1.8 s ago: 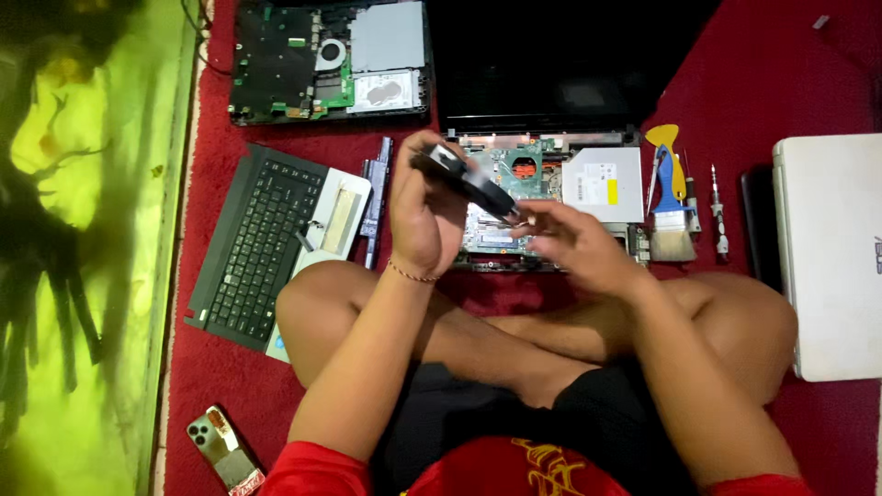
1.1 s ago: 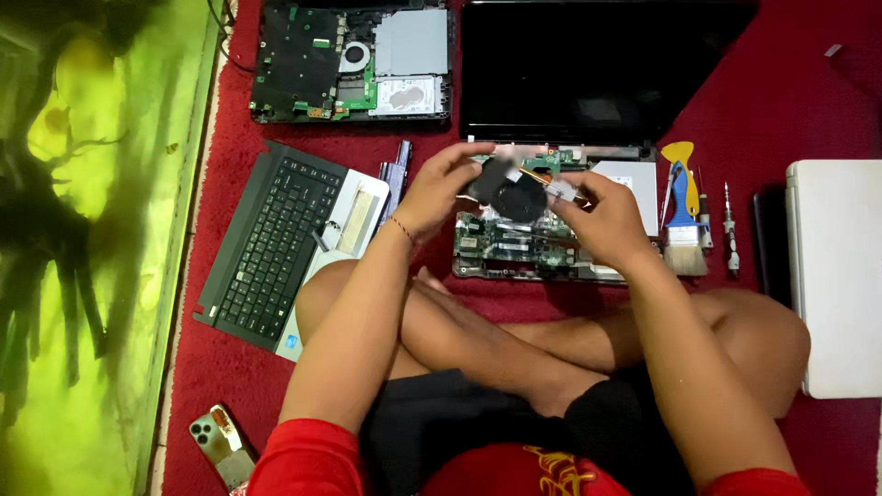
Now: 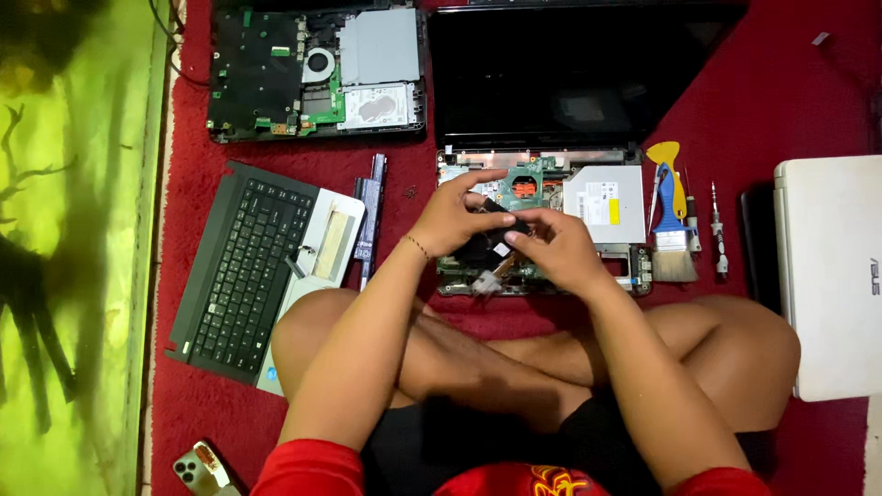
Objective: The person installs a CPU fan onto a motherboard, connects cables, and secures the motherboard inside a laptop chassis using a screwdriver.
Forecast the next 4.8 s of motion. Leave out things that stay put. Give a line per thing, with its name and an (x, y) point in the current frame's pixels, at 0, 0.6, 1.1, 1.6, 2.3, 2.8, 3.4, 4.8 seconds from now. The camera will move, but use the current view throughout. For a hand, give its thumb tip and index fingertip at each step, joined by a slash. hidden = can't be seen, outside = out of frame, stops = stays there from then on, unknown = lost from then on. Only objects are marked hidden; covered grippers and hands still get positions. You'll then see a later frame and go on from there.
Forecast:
black CPU fan with copper heat pipe: (487, 242) (542, 183) (529, 184) stops
left hand: (510, 220)/(504, 169) (480, 225)/(484, 197) (481, 227)/(481, 210) (479, 228)/(478, 218) stops
right hand: (511, 240)/(515, 214) (562, 197)/(587, 172) (553, 200)/(573, 174) (550, 203)/(569, 178) (549, 204)/(565, 182) (547, 203)/(561, 180) (550, 203)/(562, 181) (555, 205)/(564, 188)

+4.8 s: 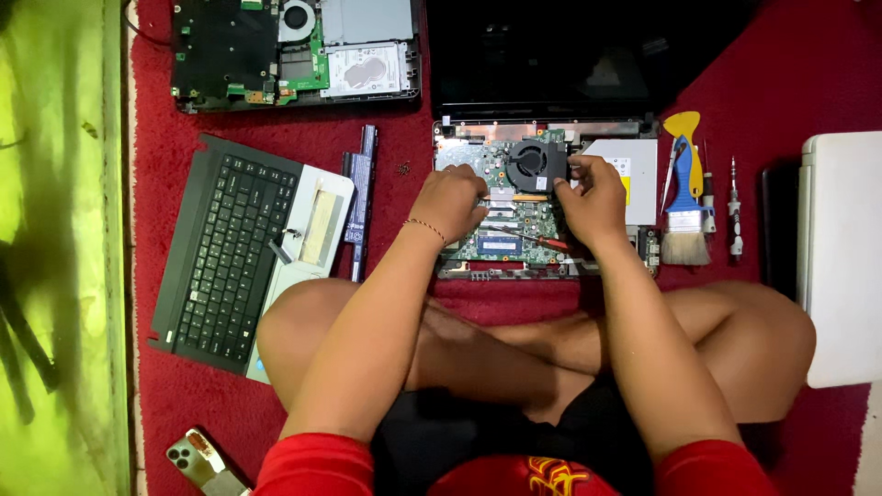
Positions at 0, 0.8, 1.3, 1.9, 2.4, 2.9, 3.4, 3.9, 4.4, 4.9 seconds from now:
black CPU fan with copper heat pipe: (535, 167) (507, 173) stops
small red-handled screwdriver: (542, 241) (539, 239) (541, 205) (517, 206) (512, 206) (487, 204) (480, 195) hidden hidden hidden
left hand: (483, 211)/(482, 200) (474, 209)/(479, 193) (477, 200)/(478, 199) (477, 198)/(476, 197) (477, 198)/(475, 198) (478, 198)/(476, 198) (464, 206)/(480, 182) (493, 208)/(500, 183) (497, 206)/(505, 177) (494, 215)/(504, 200)
right hand: (560, 184)/(571, 165) (537, 240)/(541, 230) (535, 217)/(537, 202) (516, 216)/(525, 205) (515, 217)/(521, 208) (495, 218)/(498, 199) (485, 204)/(507, 196) (485, 199)/(500, 176) (494, 191)/(496, 181) (496, 199)/(505, 195)

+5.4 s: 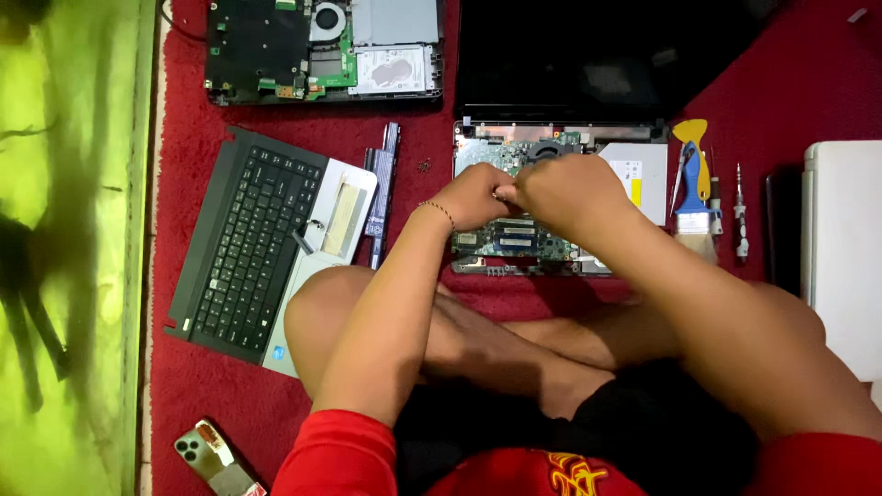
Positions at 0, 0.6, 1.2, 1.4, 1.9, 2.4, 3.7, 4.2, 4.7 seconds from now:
left hand: (509, 210)/(511, 210) (513, 207)/(520, 199) (491, 204)/(483, 193) (492, 200)/(498, 197) (506, 200)/(511, 195) (508, 202)/(510, 195) (542, 177)/(538, 101) (548, 180)/(549, 111) (543, 176)/(548, 142)
right hand: (528, 193)/(535, 191) (521, 200)/(527, 192) (525, 207)/(516, 198) (543, 197)/(536, 183) (550, 168)/(560, 165) (543, 171)/(550, 165) (551, 168)/(544, 153) (542, 155)/(552, 149) (547, 159)/(554, 151)

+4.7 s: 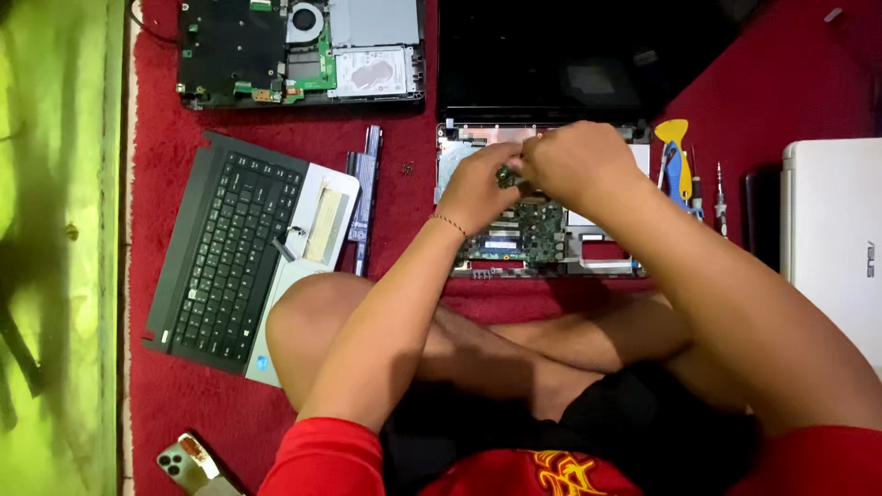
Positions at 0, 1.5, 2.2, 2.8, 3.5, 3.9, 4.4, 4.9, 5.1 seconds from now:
small red-handled screwdriver: hidden (540, 184) (547, 206) (520, 204) hidden hidden hidden hidden hidden
left hand: (525, 181)/(530, 148) (495, 210)/(486, 202) (501, 213)/(509, 214) (503, 214)/(511, 215) (538, 208)/(547, 141) (547, 207)/(540, 125) (540, 207)/(537, 124) (546, 207)/(552, 143) (544, 217)/(549, 177)
right hand: (529, 165)/(536, 156) (547, 185)/(551, 179) (553, 211)/(557, 203) (541, 220)/(539, 210) (535, 197)/(555, 183) (536, 192)/(558, 182) (548, 200)/(546, 181) (557, 200)/(557, 188) (550, 187)/(562, 185)

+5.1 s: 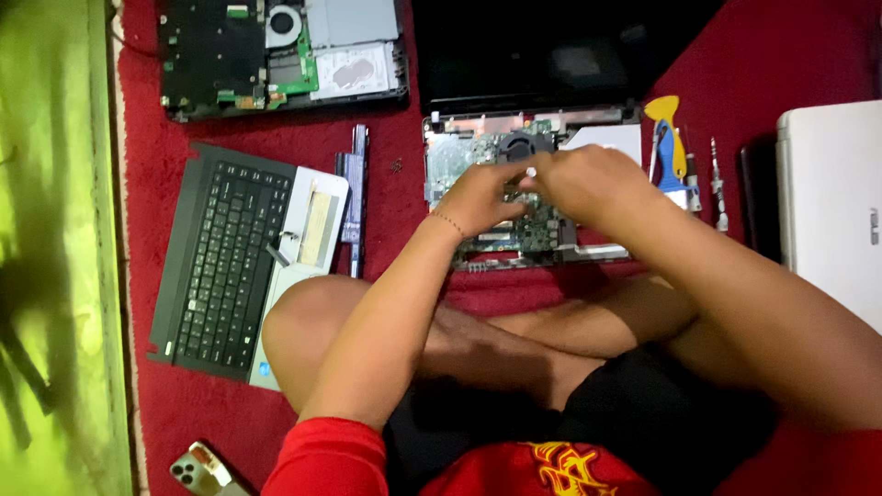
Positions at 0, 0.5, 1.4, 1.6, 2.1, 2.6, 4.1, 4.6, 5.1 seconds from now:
small red-handled screwdriver: hidden hidden (527, 121) (523, 119) (524, 118) (519, 119) (485, 127) (486, 124) hidden
left hand: (533, 204)/(537, 163) (493, 199)/(502, 194) (493, 201)/(511, 178) (507, 189)/(511, 174) (499, 191)/(512, 176) (500, 191)/(509, 179) (485, 150)/(481, 126) (488, 141)/(490, 110) (475, 167)/(485, 160)
right hand: (536, 173)/(549, 170) (541, 197)/(536, 197) (529, 129)/(536, 118) (525, 125)/(530, 117) (523, 125)/(528, 116) (520, 120)/(525, 113) (497, 121)/(519, 107) stops

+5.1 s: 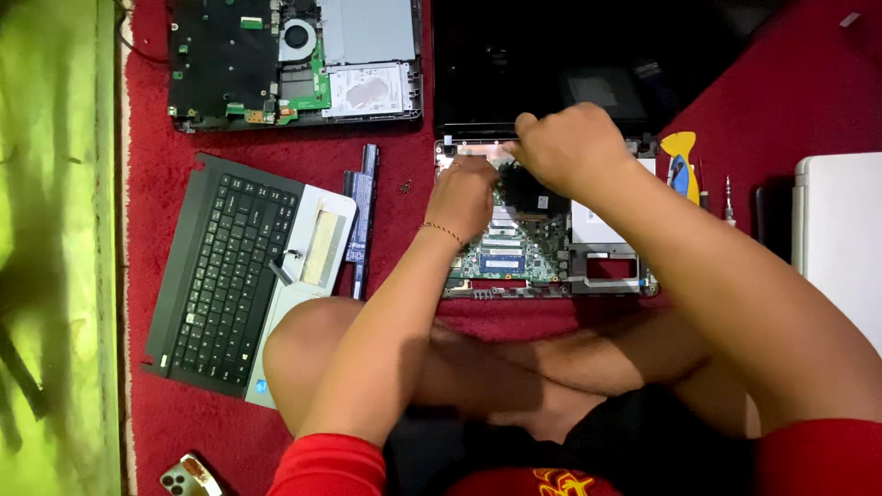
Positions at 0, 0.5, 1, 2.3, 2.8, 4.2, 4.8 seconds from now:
small red-handled screwdriver: hidden hidden hidden (608, 226) (598, 267) hidden hidden
left hand: (487, 191)/(498, 184) (488, 200)/(484, 187) (483, 199)/(490, 192) (494, 209)/(499, 185) (492, 209)/(497, 187) (489, 199)/(498, 182) (489, 198)/(494, 187)
right hand: (515, 145)/(540, 140) (515, 155)/(519, 146) (539, 165)/(551, 157) (617, 241)/(612, 228) (612, 281)/(608, 262) (513, 180)/(510, 174) (513, 181)/(515, 175)

